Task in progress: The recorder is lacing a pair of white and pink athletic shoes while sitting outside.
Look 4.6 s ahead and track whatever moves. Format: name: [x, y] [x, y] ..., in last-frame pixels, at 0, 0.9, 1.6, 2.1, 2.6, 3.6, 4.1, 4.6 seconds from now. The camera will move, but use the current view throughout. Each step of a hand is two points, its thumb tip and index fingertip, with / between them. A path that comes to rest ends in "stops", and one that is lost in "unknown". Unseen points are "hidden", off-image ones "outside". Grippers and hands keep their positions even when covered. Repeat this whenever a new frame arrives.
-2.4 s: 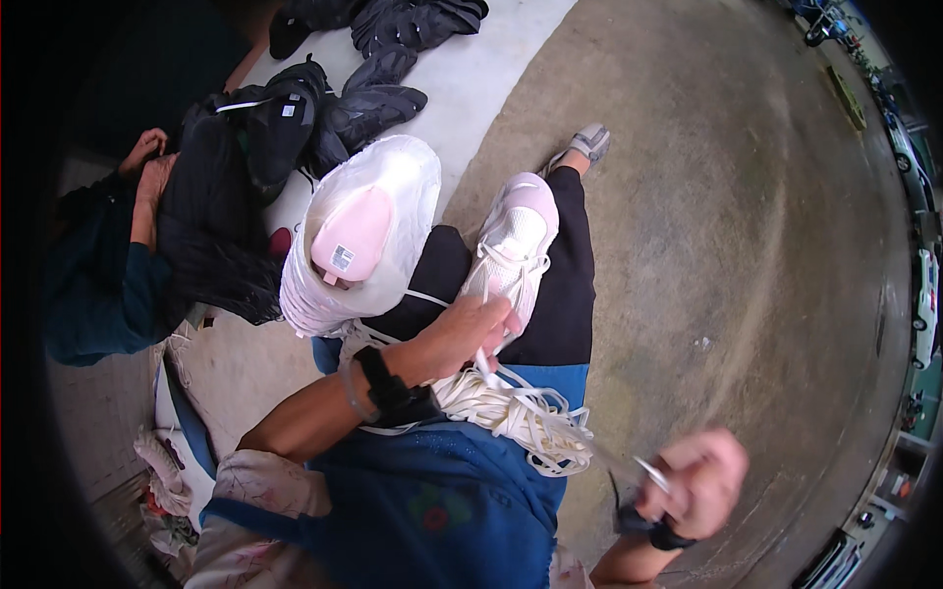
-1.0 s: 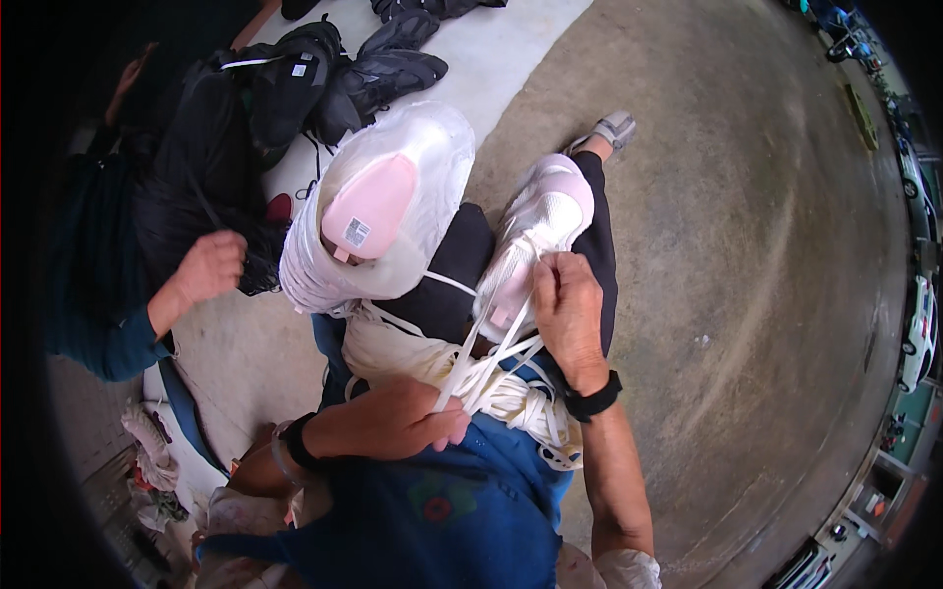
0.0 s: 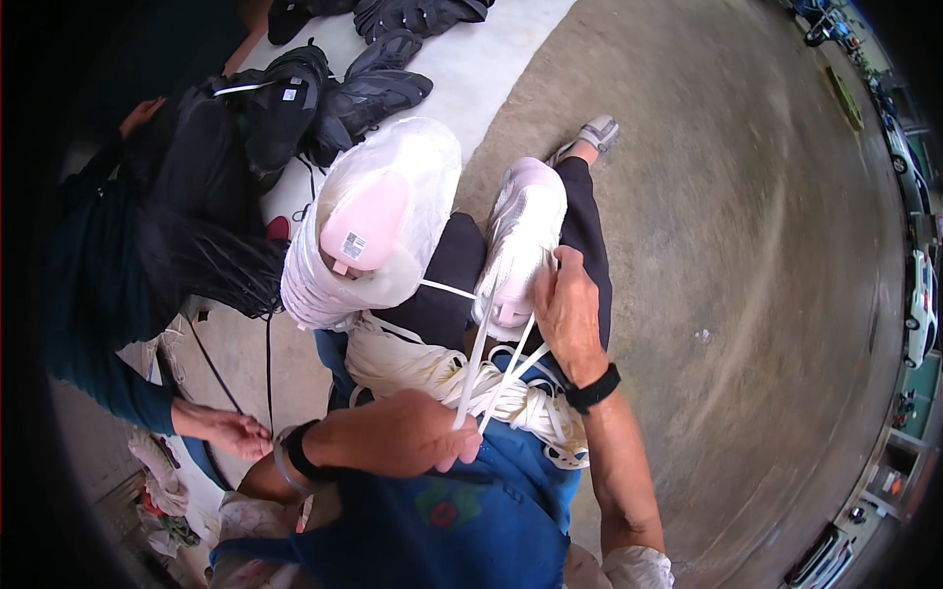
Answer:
white shoelace: [480, 339] [512, 287] [520, 247] [527, 278] [497, 274] [465, 340] [488, 366] [531, 298]
left hand: [472, 444]/[457, 455] [503, 263]/[492, 259] [507, 243]/[488, 254] [515, 239]/[490, 259] [507, 245]/[481, 256] [503, 281]/[513, 296] [527, 308]/[534, 322] [544, 394]/[544, 379]
right hand: [546, 272]/[557, 267] [527, 310]/[537, 302] [531, 259]/[541, 258] [548, 282]/[554, 285] [482, 306]/[483, 305] [455, 477]/[444, 461] [457, 543]/[445, 532] [534, 342]/[542, 328]

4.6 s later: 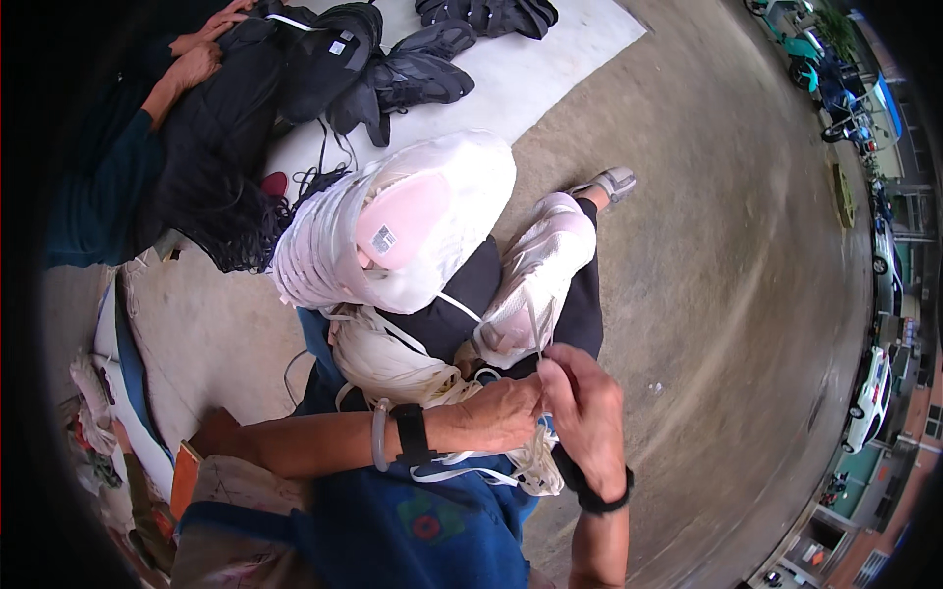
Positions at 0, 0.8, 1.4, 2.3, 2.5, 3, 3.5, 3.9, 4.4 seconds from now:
white shoelace: [536, 331] [537, 301] [536, 298] [538, 298] [536, 296] [531, 293] [532, 295] [538, 297] [531, 296]
left hand: [524, 421]/[527, 406] [373, 308]/[365, 338] [89, 310]/[97, 296] [490, 298]/[475, 298] [486, 283]/[465, 286] [484, 278]/[473, 276] [482, 274]/[477, 273] [494, 263]/[502, 255] [481, 299]/[472, 295]
right hand: [540, 376]/[546, 363] [596, 341]/[583, 343] [605, 328]/[602, 330] [539, 395]/[539, 390] [571, 381]/[572, 372] [537, 371]/[540, 364] [566, 319]/[566, 314] [572, 352]/[573, 334] [546, 380]/[545, 371]

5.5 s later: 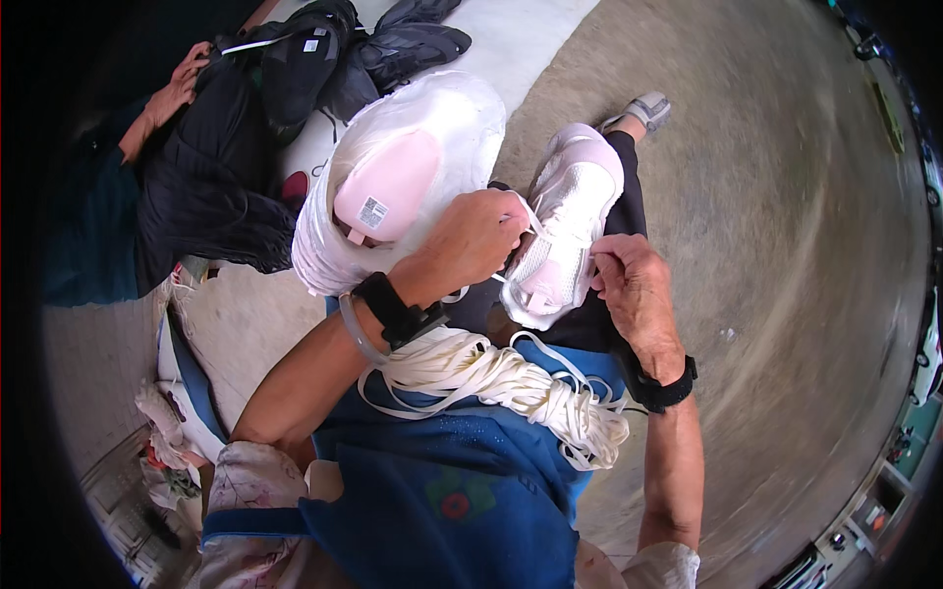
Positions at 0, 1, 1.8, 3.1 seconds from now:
white shoelace: [542, 233] [551, 237] [585, 243] [607, 243]
right hand: [600, 259]/[598, 253] [604, 255]/[603, 261] [592, 280]/[597, 257] [541, 256]/[544, 251]

